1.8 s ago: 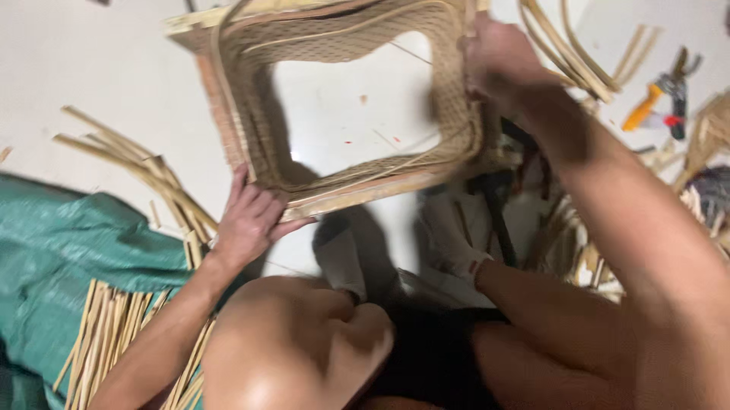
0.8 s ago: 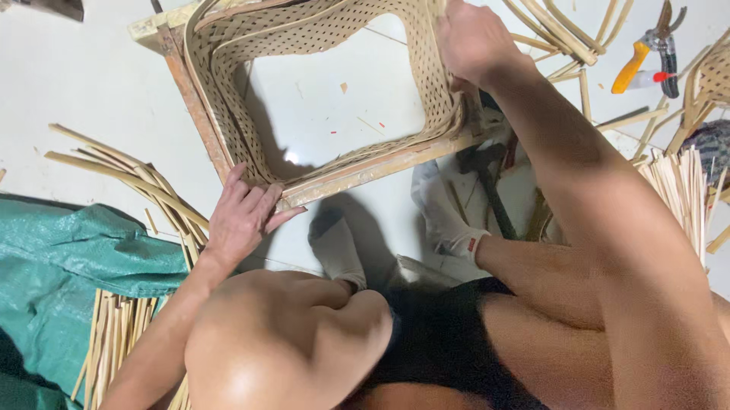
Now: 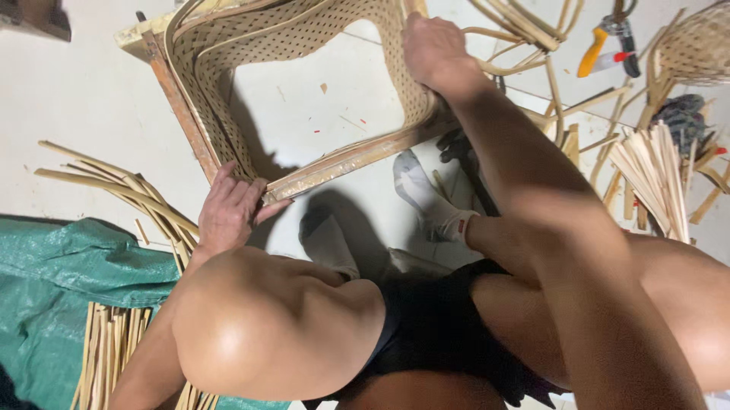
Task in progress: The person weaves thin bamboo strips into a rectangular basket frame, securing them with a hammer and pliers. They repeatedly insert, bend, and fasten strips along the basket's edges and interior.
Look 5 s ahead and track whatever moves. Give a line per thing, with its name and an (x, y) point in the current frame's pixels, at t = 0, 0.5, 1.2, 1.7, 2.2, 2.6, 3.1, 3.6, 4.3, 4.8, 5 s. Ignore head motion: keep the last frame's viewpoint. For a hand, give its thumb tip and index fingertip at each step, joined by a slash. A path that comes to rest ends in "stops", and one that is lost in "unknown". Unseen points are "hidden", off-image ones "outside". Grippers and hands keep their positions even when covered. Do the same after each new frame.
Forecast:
rectangular wooden mould frame: (308, 91) (310, 95) (315, 70) (323, 71) (322, 60) (324, 62) (344, 85) (317, 75) (307, 79) (310, 79) (313, 74)
woven bamboo basket body: (308, 91) (310, 94) (318, 74) (325, 74) (326, 69) (327, 71) (344, 88) (317, 79) (309, 82) (311, 82) (314, 77)
thin bamboo rim hoop: (303, 85) (306, 87) (321, 74) (326, 74) (328, 69) (327, 71) (346, 87) (318, 81) (311, 87) (313, 86) (316, 81)
left hand: (284, 201)/(262, 182) (281, 202)/(258, 181) (276, 196)/(256, 177) (206, 101)/(163, 46) (209, 95)/(165, 40) (212, 90)/(163, 34) (221, 64)/(193, 67) outside (300, 15)/outside (303, 20)/(309, 10) (314, 12)/(309, 8)
right hand: (409, 36)/(418, 34) (416, 44)/(421, 49) (250, 22)/outside (267, 21)/(270, 5) (267, 7)/outside (264, 4)/outside (309, 5)/outside outside (416, 12)/(420, 8) (396, 9)/outside (394, 1)/outside

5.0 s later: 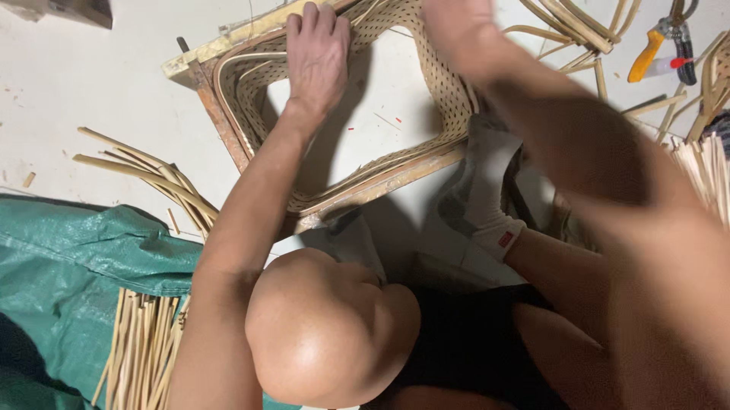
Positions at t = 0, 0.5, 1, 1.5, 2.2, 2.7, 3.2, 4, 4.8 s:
rectangular wooden mould frame: (340, 102) (335, 117) (358, 99) stops
woven bamboo basket body: (340, 102) (335, 117) (358, 102) stops
thin bamboo rim hoop: (340, 102) (333, 113) (335, 112) (349, 111) (349, 111) (334, 110) (351, 113) (359, 120) (349, 112)
dark-handled hammer: (520, 216) (520, 216) (549, 194) outside (556, 22) (595, 90) (621, 140) (541, 212) (541, 212)
left hand: (342, 38)/(337, 34) (350, 48)/(327, 13) (456, 145)/(452, 138) (343, 43)/outside (374, 48)/outside (381, 175)/(382, 172) (456, 139)/(448, 134) (491, 135)/(475, 136) (479, 161)/(468, 154)
right hand: (428, 28)/(444, 16) (541, 174)/(541, 166) (528, 205)/(533, 193) (538, 1)/outside (517, 22)/(522, 22) (520, 117)/(514, 91) (589, 142)/(589, 126) (549, 170)/(553, 153) (490, 146)/(486, 142)

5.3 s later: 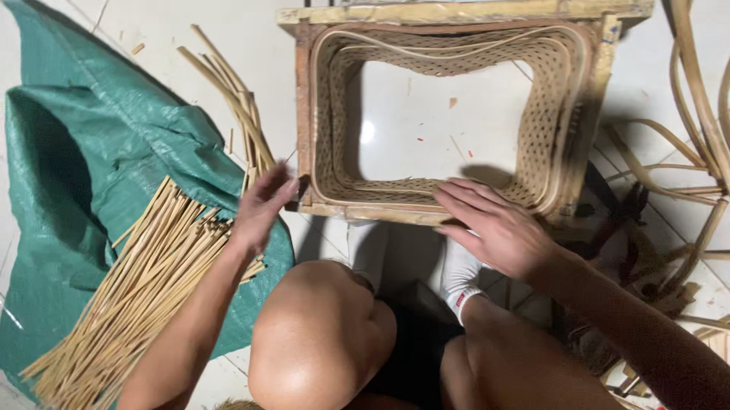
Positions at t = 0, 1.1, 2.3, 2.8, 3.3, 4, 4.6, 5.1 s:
left hand: (302, 182)/(289, 157) (320, 198)/(309, 166) (331, 156)/(288, 99) (348, 228)/(332, 197) (362, 226)/(350, 177) (388, 191)/(342, 194) (401, 210)/(385, 195) (308, 164)/(298, 146)
right hand: (443, 237)/(439, 192) (383, 209)/(390, 198) (313, 131)/(330, 129) (400, 225)/(409, 212) (410, 207)/(415, 198) (411, 190)/(414, 189) (308, 122)/(332, 131) (397, 222)/(412, 206)

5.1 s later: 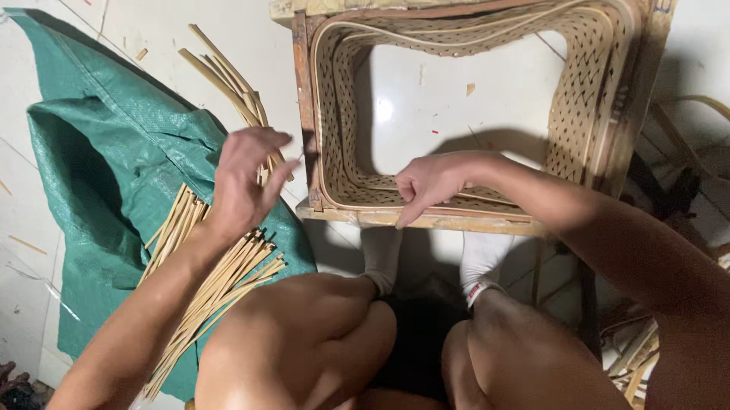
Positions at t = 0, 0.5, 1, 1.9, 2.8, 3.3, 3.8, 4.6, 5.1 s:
thin bamboo rim hoop: (470, 114) (475, 116) (481, 116) (482, 108) (481, 113) (486, 118) (471, 119) (473, 127) (479, 116)
left hand: (310, 173)/(298, 154) (387, 219)/(356, 197) (384, 221)/(356, 193) (374, 205)/(364, 182) (378, 241)/(334, 202) (372, 213)/(355, 182) (333, 196)/(319, 172) (363, 245)/(335, 202) (373, 236)/(353, 193)
right hand: (409, 224)/(425, 205) (421, 204)/(427, 195) (423, 201)/(431, 195) (400, 223)/(408, 201) (414, 211)/(423, 203) (406, 202)/(411, 192) (315, 119)/(342, 119) (400, 222)/(413, 207) (400, 208)/(407, 199)

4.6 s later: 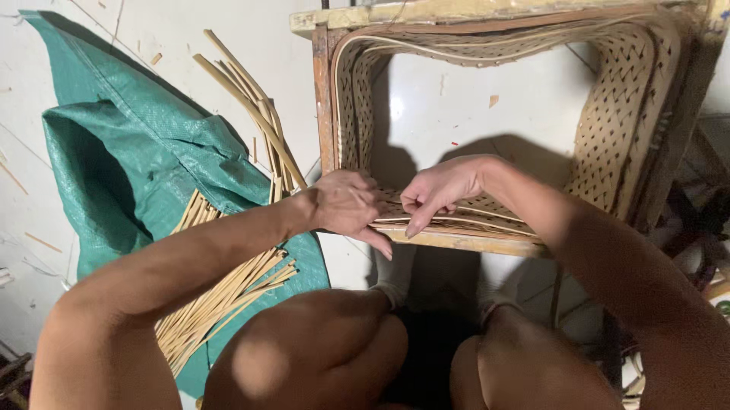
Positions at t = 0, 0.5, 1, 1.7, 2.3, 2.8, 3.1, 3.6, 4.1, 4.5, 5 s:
rectangular wooden mould frame: (496, 131) (496, 131) (496, 131) (496, 131) (496, 131) (496, 131) (496, 131) (496, 131) (473, 114) (471, 125) (471, 125)
woven bamboo basket body: (493, 131) (493, 131) (493, 131) (493, 131) (493, 131) (493, 131) (493, 131) (493, 131) (472, 115) (471, 125) (471, 125)
thin bamboo rim hoop: (493, 133) (500, 121) (495, 125) (496, 120) (494, 130) (508, 132) (497, 132) (470, 107) (465, 119) (465, 127) (467, 124)
left hand: (374, 253)/(345, 207) (384, 245)/(363, 199) (340, 199)/(333, 176) (339, 201)/(331, 173) (351, 198)/(328, 175) (384, 246)/(360, 199) (386, 255)/(368, 201) (482, 89)/outside (521, 47)/outside (522, 45)/outside (494, 37)/outside
right hand: (412, 231)/(426, 215) (412, 217)/(420, 206) (325, 122)/(349, 113) (340, 129)/(340, 121) (368, 163)/(401, 159) (422, 228)/(435, 214) (418, 233)/(432, 220) (424, 230)/(431, 208) (429, 213)/(438, 206) (445, 226)/(445, 197) (430, 245)/(433, 201)

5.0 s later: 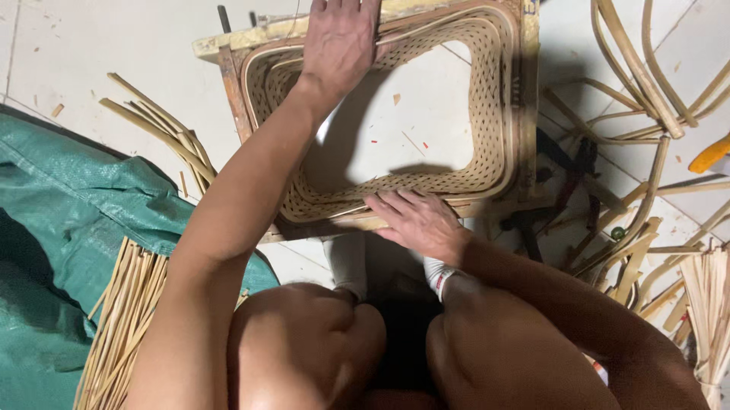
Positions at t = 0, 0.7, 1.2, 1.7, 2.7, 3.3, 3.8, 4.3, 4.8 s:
flat bamboo stick: hidden hidden hidden hidden hidden outside (260, 72) (269, 101) (283, 127)
left hand: (384, 48)/outside (364, 242)/(360, 197) (365, 230)/(368, 195) (365, 229)/(360, 193) (252, 186)/(244, 181) (272, 150)/(231, 133) (281, 160)/(247, 146) (278, 154)/(236, 134) (278, 152)/(254, 120)
right hand: (376, 237)/(370, 197) (440, 231)/(454, 169) (436, 225)/(440, 186) (398, 236)/(393, 190) (339, 98)/(336, 17) (285, 7)/outside (275, 78)/(253, 66) (279, 112)/(259, 104) (292, 132)/(283, 131)

